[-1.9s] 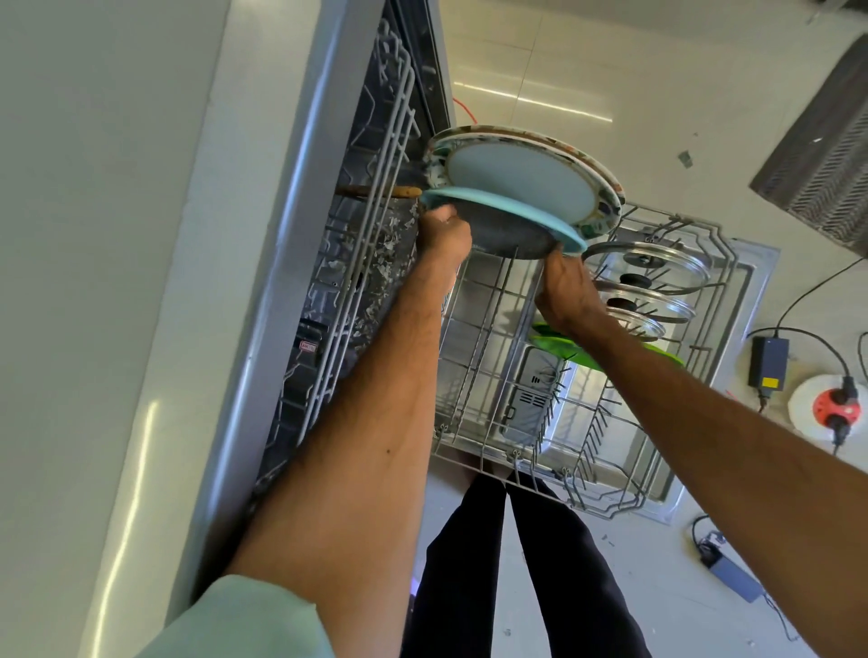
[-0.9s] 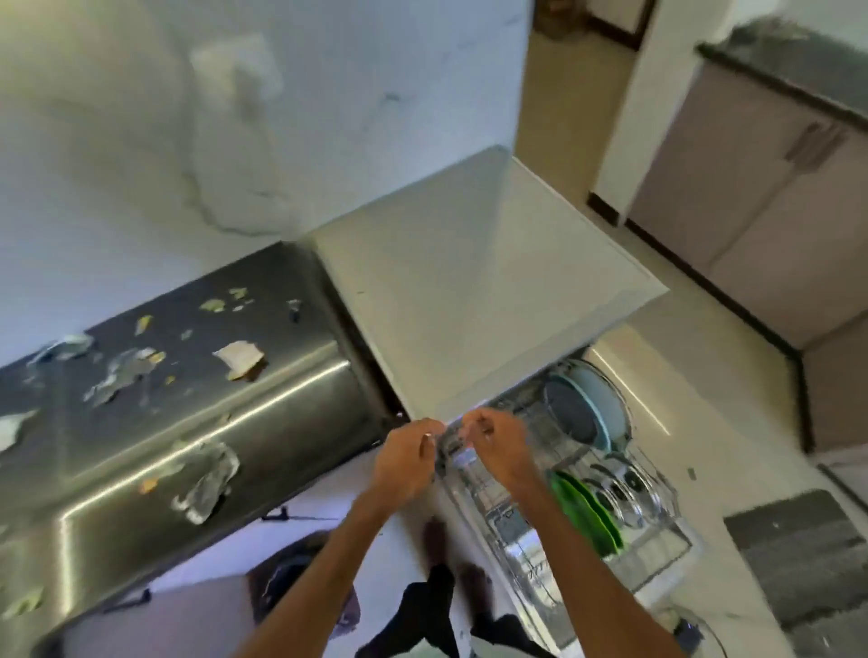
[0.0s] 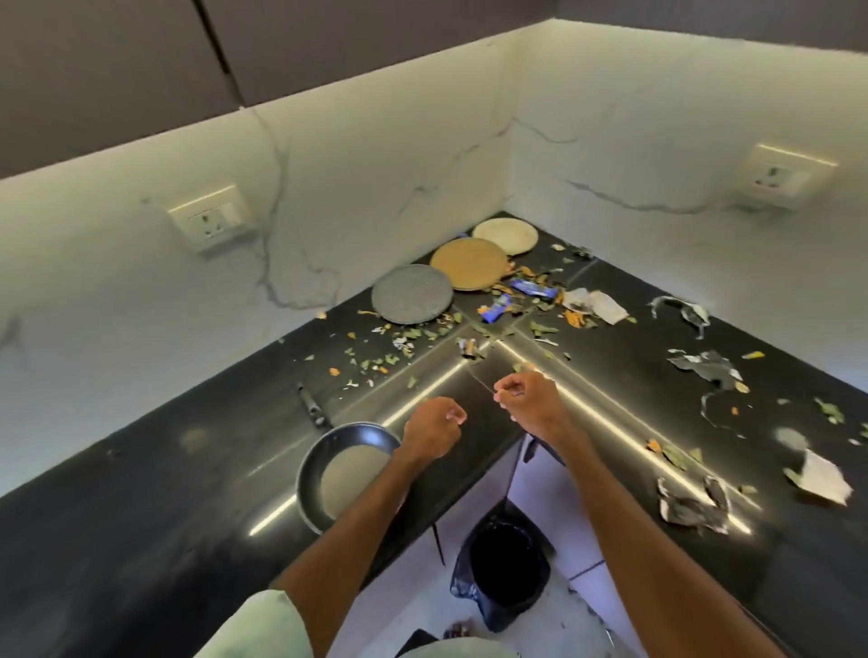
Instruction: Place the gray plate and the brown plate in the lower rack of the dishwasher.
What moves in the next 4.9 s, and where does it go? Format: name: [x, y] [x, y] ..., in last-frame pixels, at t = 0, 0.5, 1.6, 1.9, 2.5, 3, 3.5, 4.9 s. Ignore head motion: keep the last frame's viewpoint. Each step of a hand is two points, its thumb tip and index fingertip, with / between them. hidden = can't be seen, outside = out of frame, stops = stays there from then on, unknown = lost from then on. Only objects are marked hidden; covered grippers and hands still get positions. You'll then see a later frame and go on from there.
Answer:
speckled gray plate: [411, 293] [411, 293] [415, 291] [416, 290] [399, 282] [475, 363] [654, 575] outside
brown plate: [469, 263] [469, 263] [470, 259] [470, 257] [480, 249] [572, 377] outside outside
left hand: [446, 427]/[464, 425] [413, 392]/[420, 394] [406, 314]/[401, 328] [407, 319]/[404, 324] [384, 310]/[384, 311] [468, 315]/[465, 317] [702, 546]/[697, 533] outside
right hand: [498, 397]/[495, 394] [470, 375]/[463, 377] [470, 279]/[474, 292] [473, 277]/[475, 285] [498, 272]/[507, 265] [607, 350]/[602, 345] [795, 651]/[776, 638] outside

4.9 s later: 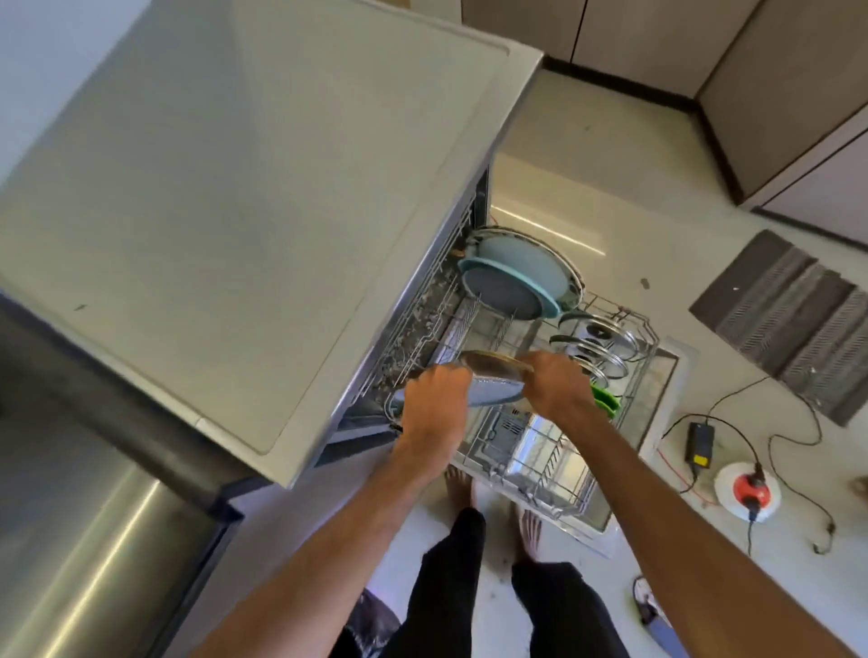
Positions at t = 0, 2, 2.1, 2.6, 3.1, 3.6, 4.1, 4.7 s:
speckled gray plate: [477, 391] [464, 342] [464, 342] [488, 345] [499, 295] stops
brown plate: [495, 365] [453, 269] [454, 269] [489, 256] stops
left hand: [462, 382]/[465, 370] [432, 330]/[438, 326] [432, 328]/[440, 325] [460, 326]/[463, 311] [463, 307]/[467, 283] [460, 306]/[464, 288] [463, 309]/[469, 293] [469, 316]/[478, 298]
right hand: [530, 380]/[517, 372] [493, 281]/[498, 282] [498, 286]/[497, 273] [511, 337]/[508, 336] [541, 308]/[534, 295] [530, 297]/[524, 285] [525, 296]/[520, 284] [536, 332]/[521, 303]

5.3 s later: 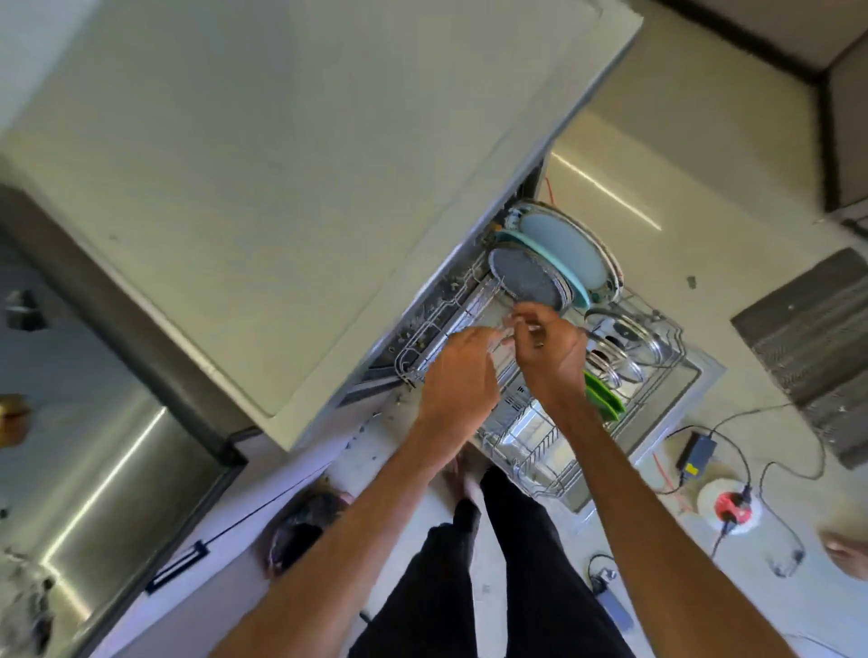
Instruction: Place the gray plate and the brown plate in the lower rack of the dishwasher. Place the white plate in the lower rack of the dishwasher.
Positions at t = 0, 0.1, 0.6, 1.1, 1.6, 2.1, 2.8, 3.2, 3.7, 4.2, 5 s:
left hand: [481, 355]/[501, 332] [460, 357]/[482, 334] outside outside outside outside outside outside outside outside outside
right hand: [522, 318]/[515, 308] [506, 305]/[499, 299] outside/[23, 574] outside outside outside outside outside outside outside outside

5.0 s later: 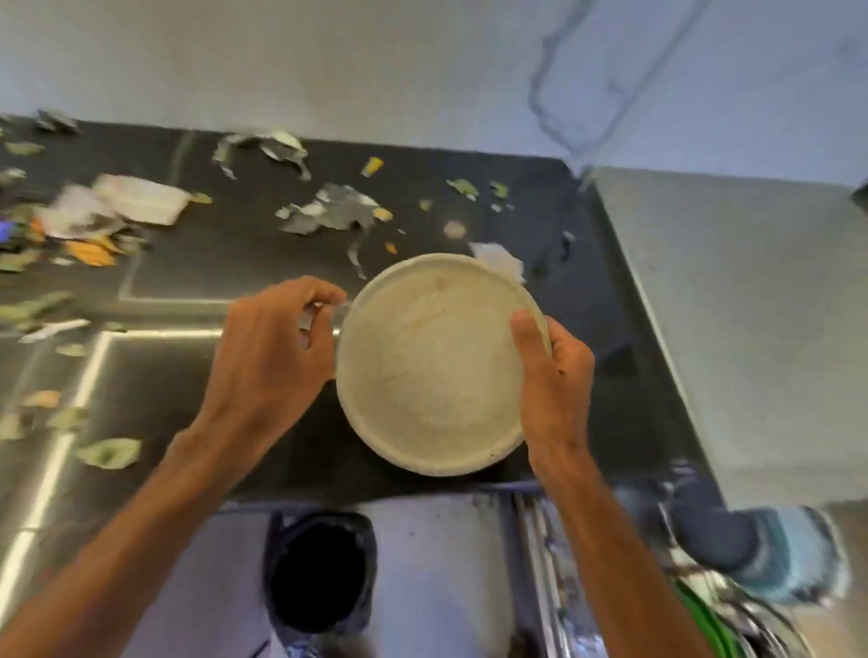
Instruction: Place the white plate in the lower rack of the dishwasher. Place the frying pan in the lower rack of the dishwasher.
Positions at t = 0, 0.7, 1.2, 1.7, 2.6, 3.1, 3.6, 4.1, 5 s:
white plate: [441, 364] [864, 583] [724, 577] [728, 520] [710, 511] [700, 520] stops
left hand: [324, 313]/[340, 298] [836, 513]/[851, 510] [737, 554]/[735, 542] [704, 538]/[704, 528] [681, 532]/[679, 519] [689, 536]/[687, 529] [704, 555]/[697, 543] [652, 640]/[660, 630] unknown
right hand: [523, 313]/[517, 354] outside [783, 589]/[774, 583] [776, 548]/[772, 536] [759, 541]/[753, 522] [762, 542]/[757, 528] [755, 583]/[743, 565] [711, 614]/[697, 609] unknown

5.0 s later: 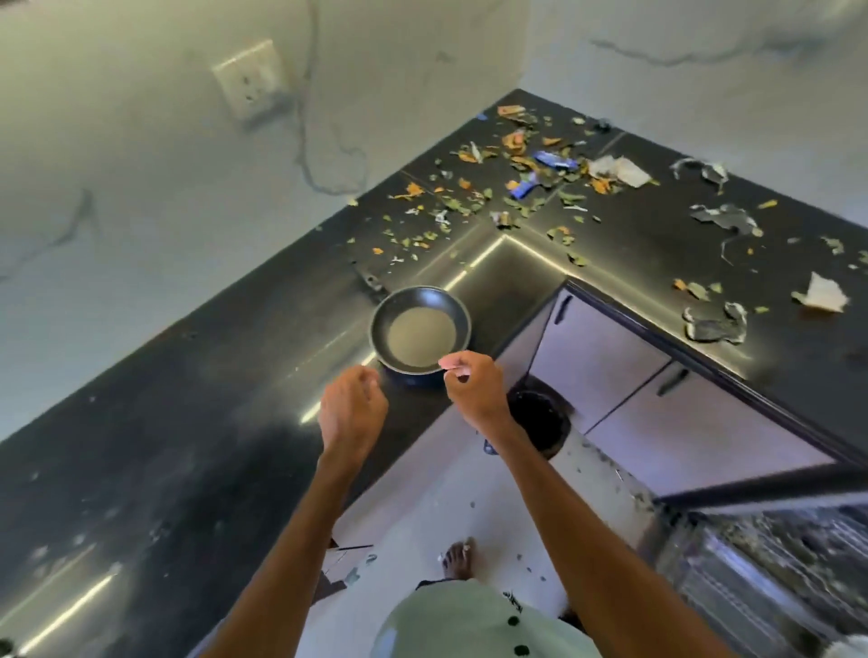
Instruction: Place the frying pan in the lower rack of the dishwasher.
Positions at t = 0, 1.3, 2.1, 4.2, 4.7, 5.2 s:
blue frying pan with dark interior: [420, 331] [563, 358] [823, 530] [803, 588] [788, 582] [779, 586]
left hand: [369, 383]/[375, 379] [530, 308]/[523, 315] outside [791, 580]/[811, 571] [782, 572]/[796, 566] [776, 581]/[792, 573]
right hand: [454, 376]/[443, 365] [587, 328]/[583, 319] outside [799, 587]/[801, 582] [796, 585]/[797, 579] [796, 600]/[799, 592]

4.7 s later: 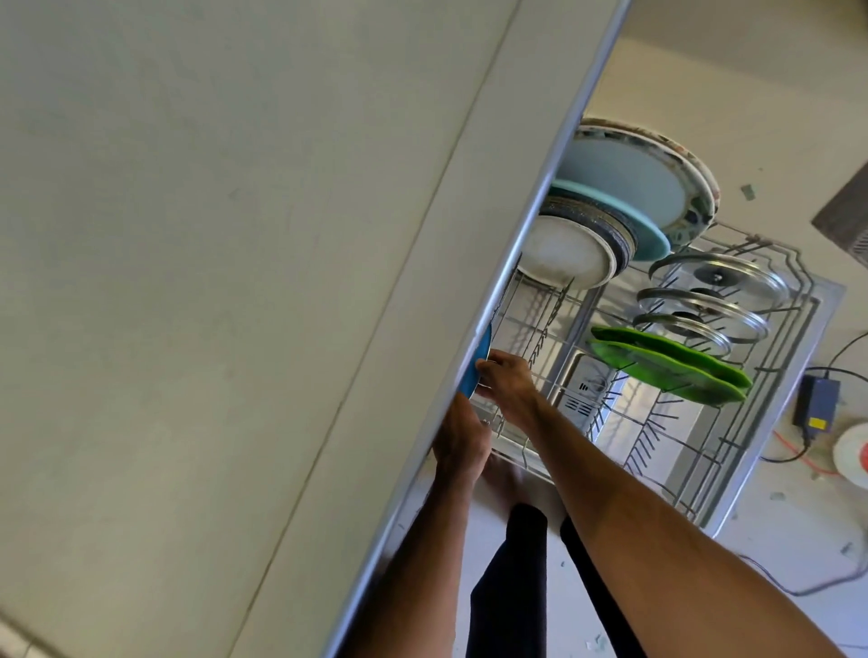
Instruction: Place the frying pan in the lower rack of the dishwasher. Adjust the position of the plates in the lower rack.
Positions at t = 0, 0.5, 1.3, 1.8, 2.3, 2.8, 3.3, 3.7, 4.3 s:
left hand: [474, 421]/[455, 387] [488, 422]/[467, 385] [481, 420]/[454, 371] [487, 426]/[467, 384] [506, 440]/[497, 399] [576, 490]/[580, 448] [717, 498]/[709, 467] [752, 464]/[747, 466] [712, 447]/[730, 451]
right hand: [479, 369]/[470, 365] [500, 375]/[488, 373] [500, 380]/[484, 374] [519, 370]/[521, 370] [545, 395]/[542, 399] [651, 447]/[634, 437] [805, 464]/[785, 459] [819, 387]/[796, 385] [778, 368]/[756, 394]

